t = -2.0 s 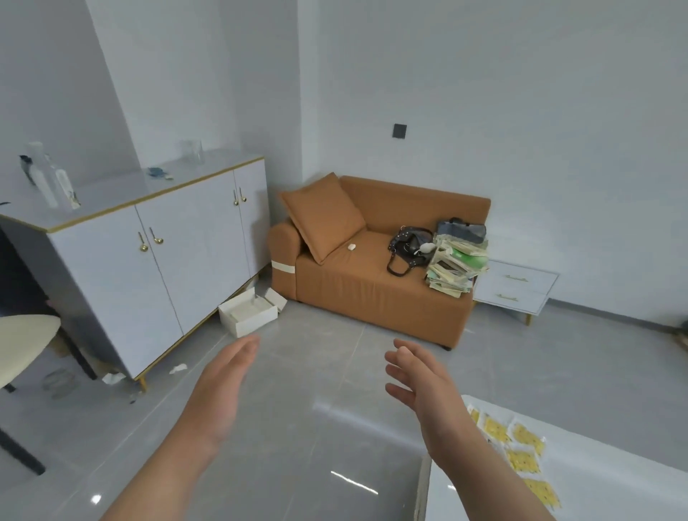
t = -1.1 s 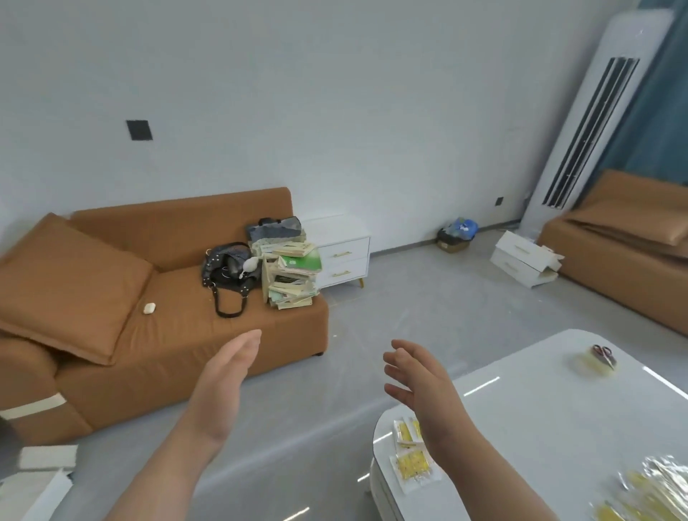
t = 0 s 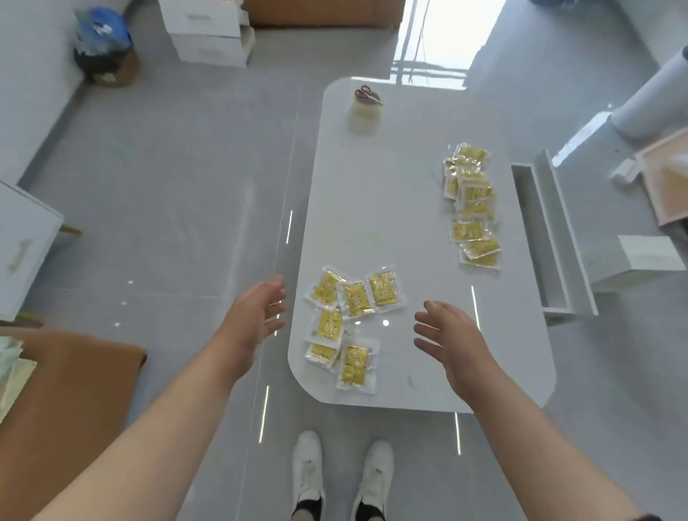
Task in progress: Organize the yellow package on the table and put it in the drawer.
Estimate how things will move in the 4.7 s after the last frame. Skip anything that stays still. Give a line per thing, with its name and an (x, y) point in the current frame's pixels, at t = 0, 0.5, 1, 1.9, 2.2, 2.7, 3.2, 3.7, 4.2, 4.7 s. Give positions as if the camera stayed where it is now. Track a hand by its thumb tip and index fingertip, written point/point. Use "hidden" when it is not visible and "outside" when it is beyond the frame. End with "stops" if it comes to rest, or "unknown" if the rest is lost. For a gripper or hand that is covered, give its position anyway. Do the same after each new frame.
small stack of yellow packets: (329, 325) (329, 325) (329, 326) (319, 344) (321, 348) (326, 349) (328, 350) (306, 299) (363, 278) (679, 415)
small stack of yellow packets: (356, 365) (356, 363) (352, 363) (373, 369) (374, 368) (374, 359) (379, 353) (398, 330) (560, 360) hidden
left hand: (290, 281)/(291, 285) (327, 327)/(308, 319) (332, 328)/(320, 327) (324, 347)/(321, 341) (325, 353)/(322, 337) (328, 352)/(329, 339) (331, 355)/(332, 337) (303, 322)/(311, 293) (366, 313)/(380, 280) outside
right hand: (426, 306)/(421, 306) (369, 359)/(379, 366) (357, 356)/(365, 364) (378, 367)/(377, 361) (378, 367)/(377, 360) (377, 359)/(376, 351) (382, 352)/(379, 341) (404, 328)/(400, 313) (581, 345)/(564, 321) outside

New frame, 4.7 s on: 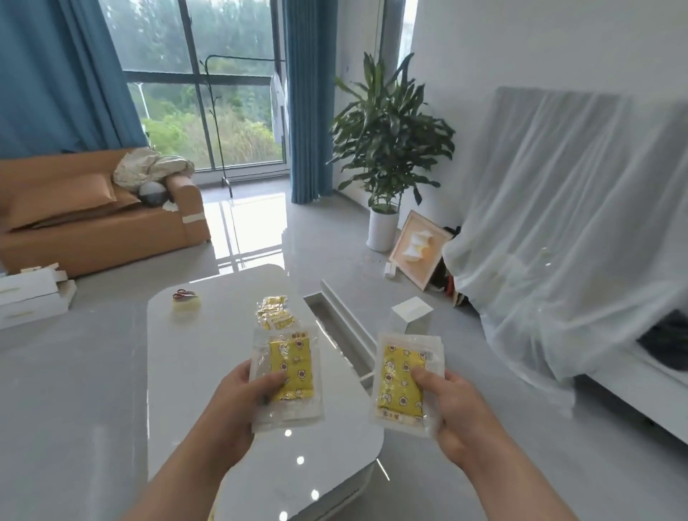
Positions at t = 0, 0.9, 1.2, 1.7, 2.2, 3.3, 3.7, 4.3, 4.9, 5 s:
small stack of yellow packets: (289, 373) (489, 296) (496, 259) (503, 225) (487, 203) (396, 177) (389, 176) (370, 207) (353, 244) (349, 253)
small stack of yellow packets: (403, 381) (591, 317) (572, 277) (559, 229) (527, 204) (410, 174) (388, 171) (362, 195) (338, 233) (334, 242)
left hand: (285, 377)/(288, 363) (488, 297)/(484, 293) (495, 263)/(494, 258) (504, 225)/(499, 225) (488, 203)/(483, 203) (397, 177)/(394, 178) (392, 177)/(388, 177) (374, 206)/(368, 208) (357, 244)/(354, 248) (352, 252)/(349, 256)
right hand: (408, 375)/(402, 369) (595, 312)/(590, 308) (577, 271)/(571, 269) (561, 225)/(557, 224) (530, 200)/(524, 199) (410, 170)/(407, 173) (388, 168)/(385, 169) (360, 192)/(359, 193) (336, 229)/(334, 233) (331, 238)/(329, 242)

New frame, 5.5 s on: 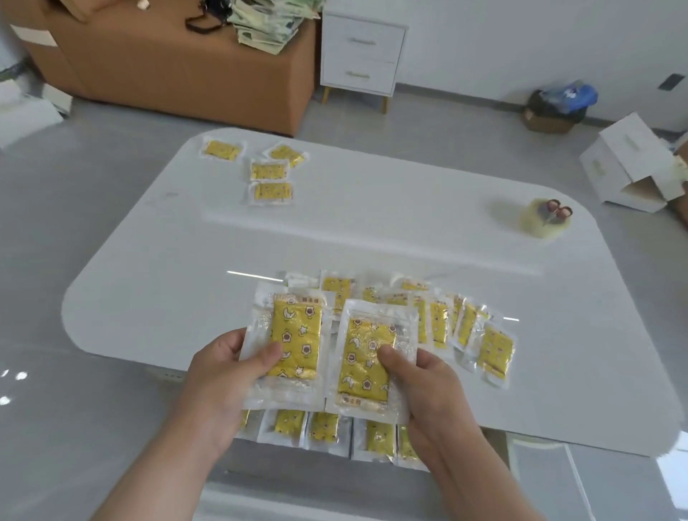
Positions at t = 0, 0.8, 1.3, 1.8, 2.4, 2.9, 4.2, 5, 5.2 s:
small stack of yellow packets: (294, 343) (287, 343) (271, 409) (274, 429) (258, 408) (256, 431) (247, 418) stops
small stack of yellow packets: (368, 360) (339, 366) (351, 408) (334, 452) (323, 450) (314, 434) (289, 413) (285, 416) (277, 413)
left hand: (286, 349)/(285, 334) (283, 339)/(282, 334) (265, 408)/(265, 397) (269, 425)/(265, 415) (247, 405)/(235, 395) (257, 448)/(281, 398) (241, 439)/(269, 406) (243, 439)/(266, 387) (242, 438)/(259, 383)
right hand: (373, 347)/(381, 346) (347, 355)/(346, 360) (354, 403)/(351, 398) (337, 450)/(335, 445) (323, 449)/(331, 443) (305, 436)/(326, 411) (291, 411)/(297, 406) (288, 449)/(285, 408) (277, 448)/(284, 410)

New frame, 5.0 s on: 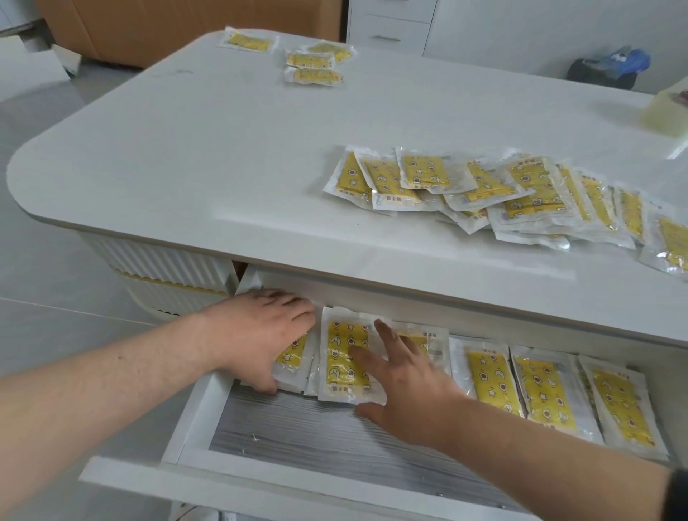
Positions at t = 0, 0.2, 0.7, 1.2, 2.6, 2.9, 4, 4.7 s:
small stack of yellow packets: (347, 354) (335, 351) (333, 351) (335, 350) (336, 350) (335, 350) (342, 348) (342, 348)
left hand: (284, 386)/(314, 314) (282, 383)/(305, 309) (299, 371)/(307, 310) (298, 370)/(306, 313) (293, 370)/(310, 296) (294, 369)/(310, 292) (435, 234)/(377, 197) unknown
right hand: (355, 403)/(346, 343) (340, 400)/(343, 347) (336, 385)/(334, 334) (330, 381)/(338, 314) (333, 386)/(337, 313) (333, 388)/(338, 311) (624, 280)/(592, 256) unknown

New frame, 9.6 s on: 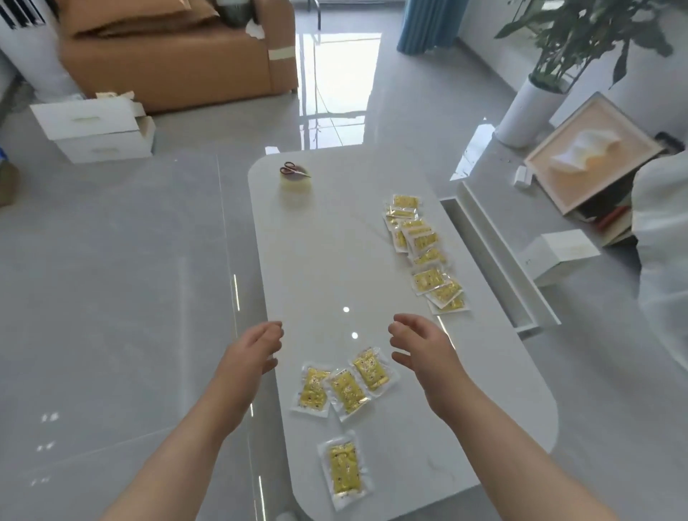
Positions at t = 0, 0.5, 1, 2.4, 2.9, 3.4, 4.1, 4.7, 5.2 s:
yellow packet: (313, 389) (315, 386) (316, 386) (348, 468) (344, 462) (320, 412) (309, 358) (502, 380) outside
pair of yellow packets: (359, 380) (359, 380) (358, 376) (376, 370) (377, 368) (374, 371) (416, 352) outside outside
yellow packet: (344, 468) (344, 468) (344, 468) (354, 467) (349, 460) (325, 412) (317, 360) (558, 420) hidden
left hand: (278, 328)/(285, 323) (318, 390)/(299, 380) (322, 388)/(303, 387) (363, 471)/(336, 468) (354, 462)/(341, 460) (328, 413)/(319, 406) (315, 362)/(318, 346) (554, 413)/(555, 385) unknown
right hand: (393, 325)/(391, 318) (372, 380)/(375, 373) (341, 389)/(362, 376) (377, 369)/(386, 371) (372, 369)/(387, 364) (364, 374)/(369, 368) (427, 353)/(422, 335) outside unknown

